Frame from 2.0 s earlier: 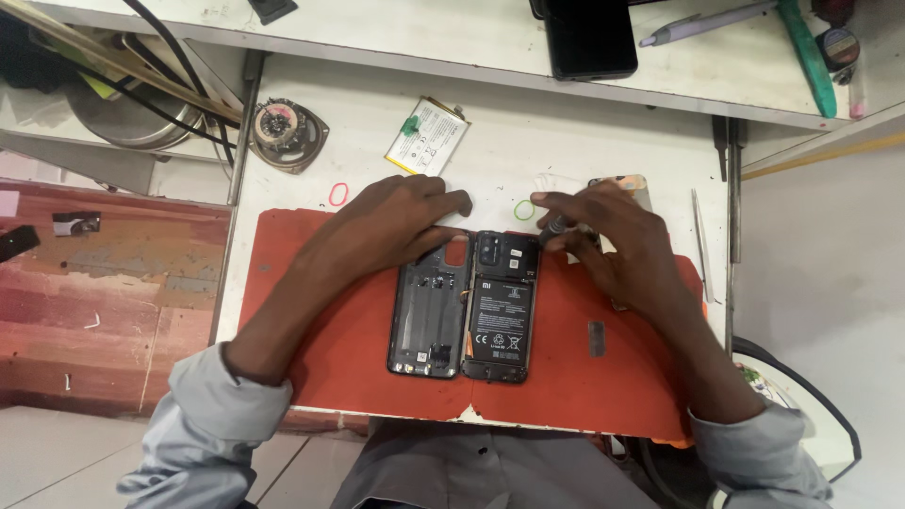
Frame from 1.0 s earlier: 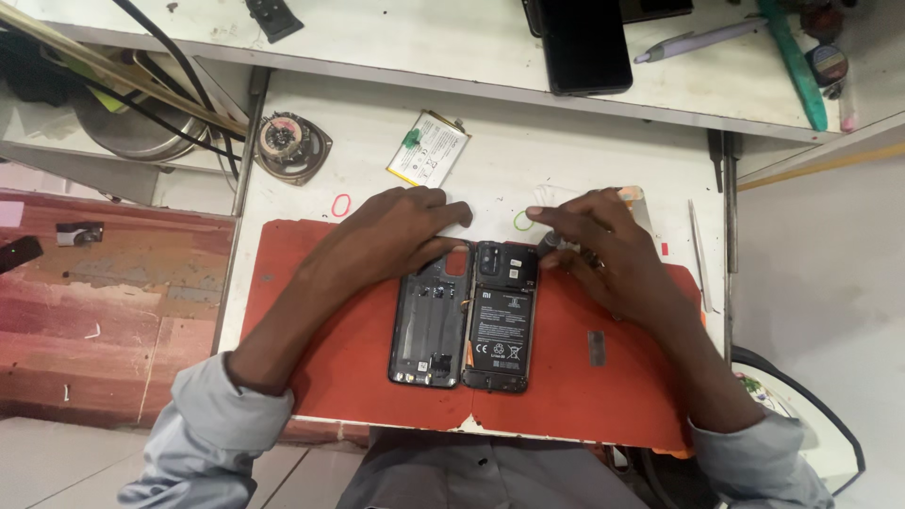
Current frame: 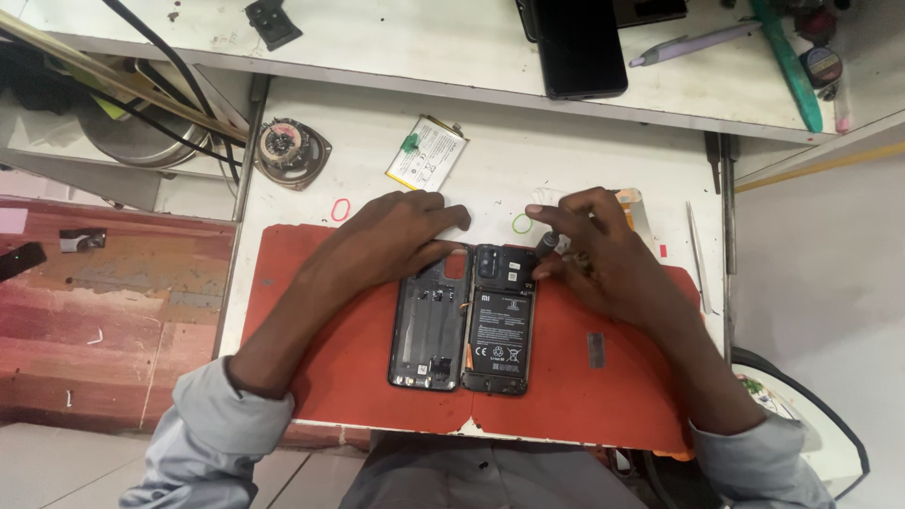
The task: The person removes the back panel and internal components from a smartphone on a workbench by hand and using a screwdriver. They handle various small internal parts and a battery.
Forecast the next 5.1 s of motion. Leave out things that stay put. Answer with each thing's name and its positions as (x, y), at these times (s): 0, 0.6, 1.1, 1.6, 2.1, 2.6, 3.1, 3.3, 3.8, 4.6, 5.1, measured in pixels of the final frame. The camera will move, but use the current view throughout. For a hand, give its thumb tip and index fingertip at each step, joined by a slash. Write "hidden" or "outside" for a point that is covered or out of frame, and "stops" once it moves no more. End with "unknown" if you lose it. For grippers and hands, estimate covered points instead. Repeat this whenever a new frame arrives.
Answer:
grey precision screwdriver: (547, 245) (550, 241) (548, 250) (545, 261) (551, 281) stops
left hand: (455, 249)/(460, 224) (454, 249)/(459, 223) (452, 248)/(459, 222) (457, 249)/(460, 222) (456, 251)/(464, 222) (457, 249)/(464, 222) (455, 249)/(464, 223) (455, 251)/(464, 222) (456, 252)/(463, 224) (456, 252)/(463, 224) (441, 203)/(443, 194)
right hand: (555, 258)/(535, 212) (582, 257)/(544, 207) (569, 264)/(534, 205) (568, 274)/(531, 231) (577, 282)/(540, 263) (583, 283)/(547, 255) (575, 287)/(543, 260) (581, 285)/(544, 259) (581, 289)/(544, 263) (579, 289)/(547, 265) (568, 293)/(545, 258)

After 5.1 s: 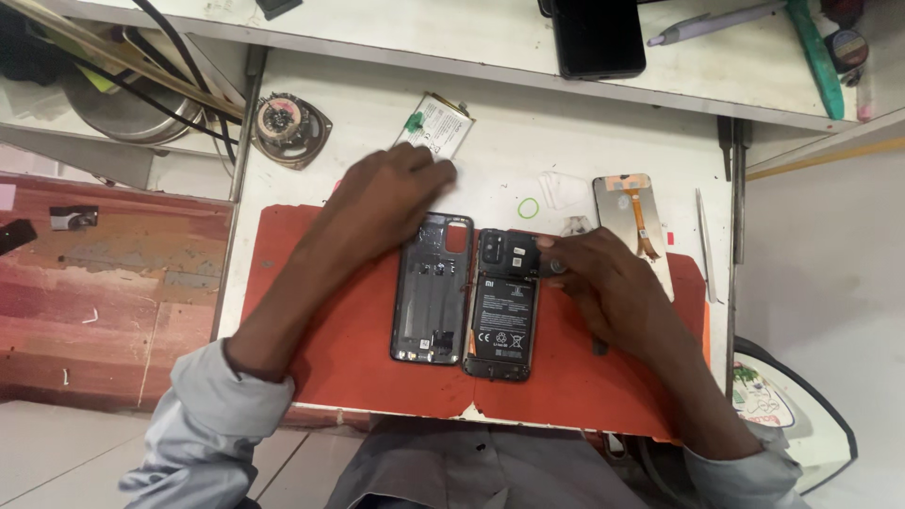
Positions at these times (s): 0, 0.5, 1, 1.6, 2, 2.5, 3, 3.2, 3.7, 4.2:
grey precision screwdriver: (554, 266) (553, 271) (553, 271) (552, 272) (552, 271) (562, 273) (567, 275) (571, 279) (574, 280) (570, 348)
white phone battery with green tab: (436, 130) (439, 136) (440, 138) (428, 145) (430, 139) (434, 171) stops
left hand: (443, 186)/(445, 176) (417, 164)/(415, 121) (408, 168)/(422, 121) (433, 180)/(415, 135) (458, 207)/(458, 186) (503, 287)/(517, 258) (506, 290)/(532, 275) (505, 292)/(528, 280) (506, 293)/(529, 280) (502, 295)/(538, 288)
right hand: (571, 280)/(549, 244) (572, 282)/(545, 246) (567, 279)/(544, 249) (580, 286)/(545, 252) (577, 284)/(537, 245) (571, 277)/(561, 235) (567, 276)/(565, 238) (571, 278)/(569, 242) (576, 271)/(583, 242) (575, 348)/(605, 298)

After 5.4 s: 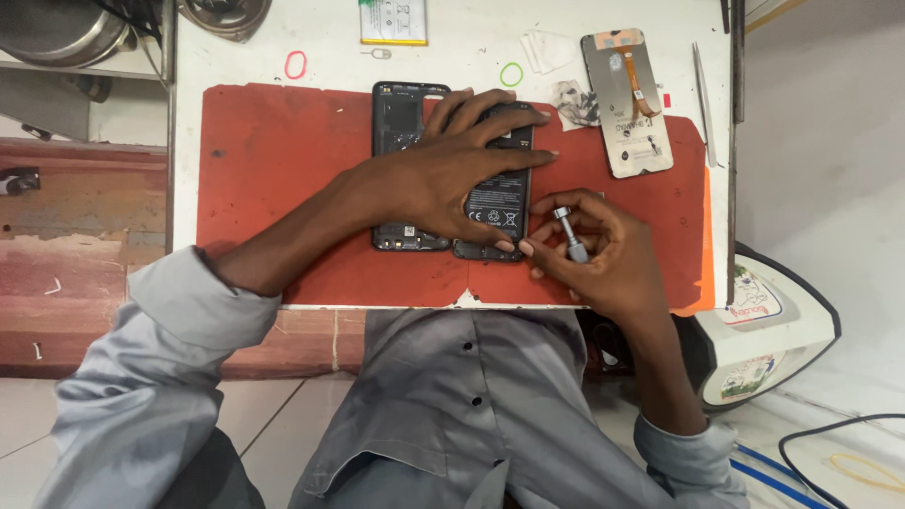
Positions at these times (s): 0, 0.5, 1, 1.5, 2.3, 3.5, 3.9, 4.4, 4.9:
grey precision screwdriver: (573, 240) (573, 243) (597, 201) (576, 209) (557, 241) stops
left hand: (499, 255)/(546, 157) (458, 278)/(538, 185) (460, 264)/(510, 225) (472, 276)/(509, 260) (474, 262)/(510, 259) stops
right hand: (526, 248)/(535, 213) (526, 247)/(540, 219) (591, 209)/(622, 130) (554, 216)/(623, 152) (567, 250)/(577, 205) (567, 244)/(571, 206) (559, 246)/(580, 205) (571, 244)/(589, 204) (566, 249)/(583, 211)

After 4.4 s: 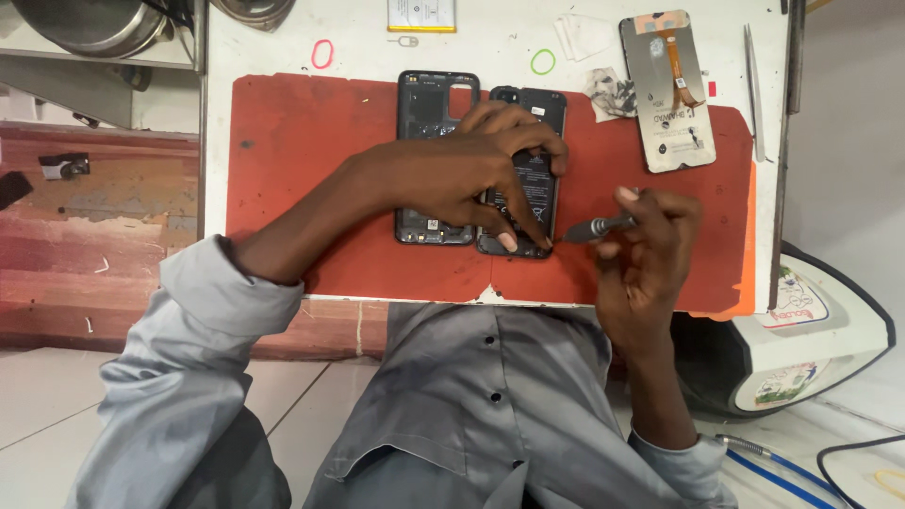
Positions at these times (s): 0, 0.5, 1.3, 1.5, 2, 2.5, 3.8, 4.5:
right hand: (602, 233)/(625, 192) (597, 238)/(618, 199) (599, 245)/(625, 199) (596, 245)/(619, 207) (590, 242)/(628, 194) (588, 237)/(627, 190) (592, 244)/(609, 205) (584, 248)/(604, 210)

